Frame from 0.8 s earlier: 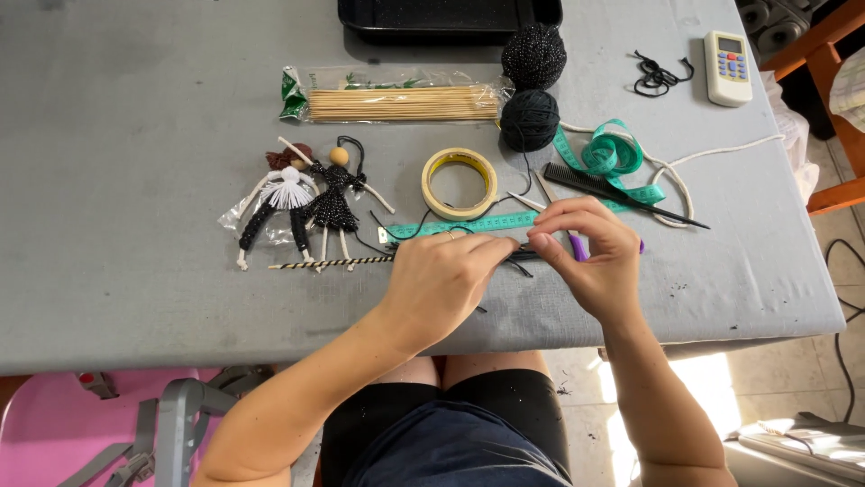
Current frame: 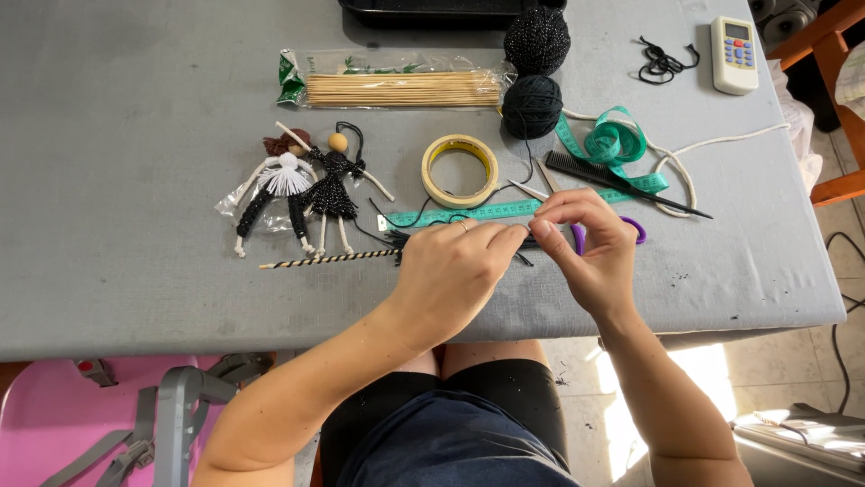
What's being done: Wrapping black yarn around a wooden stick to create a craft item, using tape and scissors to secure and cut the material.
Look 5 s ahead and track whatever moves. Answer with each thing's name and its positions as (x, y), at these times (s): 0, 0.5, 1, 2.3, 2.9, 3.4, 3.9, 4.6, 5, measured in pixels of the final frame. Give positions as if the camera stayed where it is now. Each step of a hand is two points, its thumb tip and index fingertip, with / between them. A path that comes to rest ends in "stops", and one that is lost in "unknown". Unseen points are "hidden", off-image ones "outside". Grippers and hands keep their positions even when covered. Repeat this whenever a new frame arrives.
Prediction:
wooden stick wrapped with black yarn: (376, 253) (378, 254) (389, 256) (392, 268) (394, 258) stops
left hand: (486, 233)/(521, 231) (487, 235)/(520, 232) (524, 248)/(538, 243) (519, 257)/(544, 245) (532, 242)/(549, 227) (536, 241)/(554, 228) (538, 252)/(560, 244) (533, 249)/(553, 239) (534, 247)/(549, 241)
right hand: (530, 222)/(535, 224) (533, 228)/(542, 229) (544, 252)/(548, 247) (552, 245)/(559, 236) (551, 253)/(557, 239) (547, 231)/(557, 230) (550, 232)/(564, 232) (555, 247)/(559, 235) (553, 239)/(562, 237)

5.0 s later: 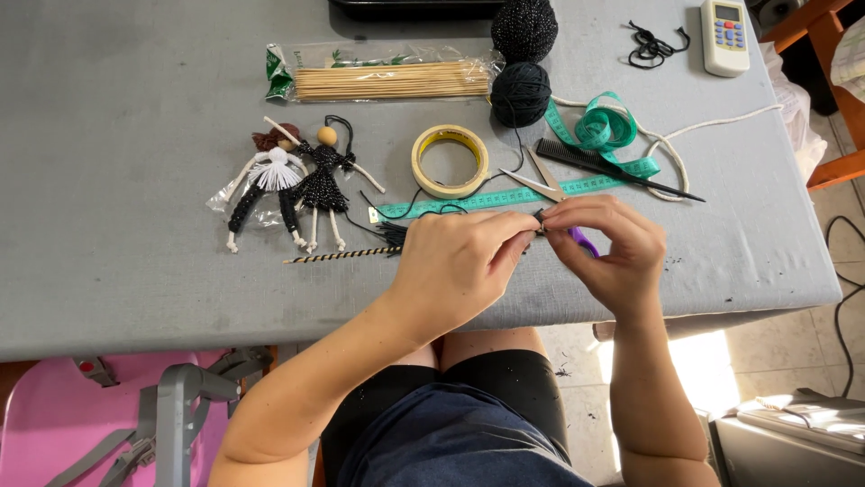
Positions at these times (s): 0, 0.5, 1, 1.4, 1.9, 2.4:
right hand: (541, 225)/(550, 222) (550, 224)/(553, 232) (551, 241)/(563, 238) (539, 227)/(550, 227) (551, 230)/(556, 226) (549, 223)/(558, 219)

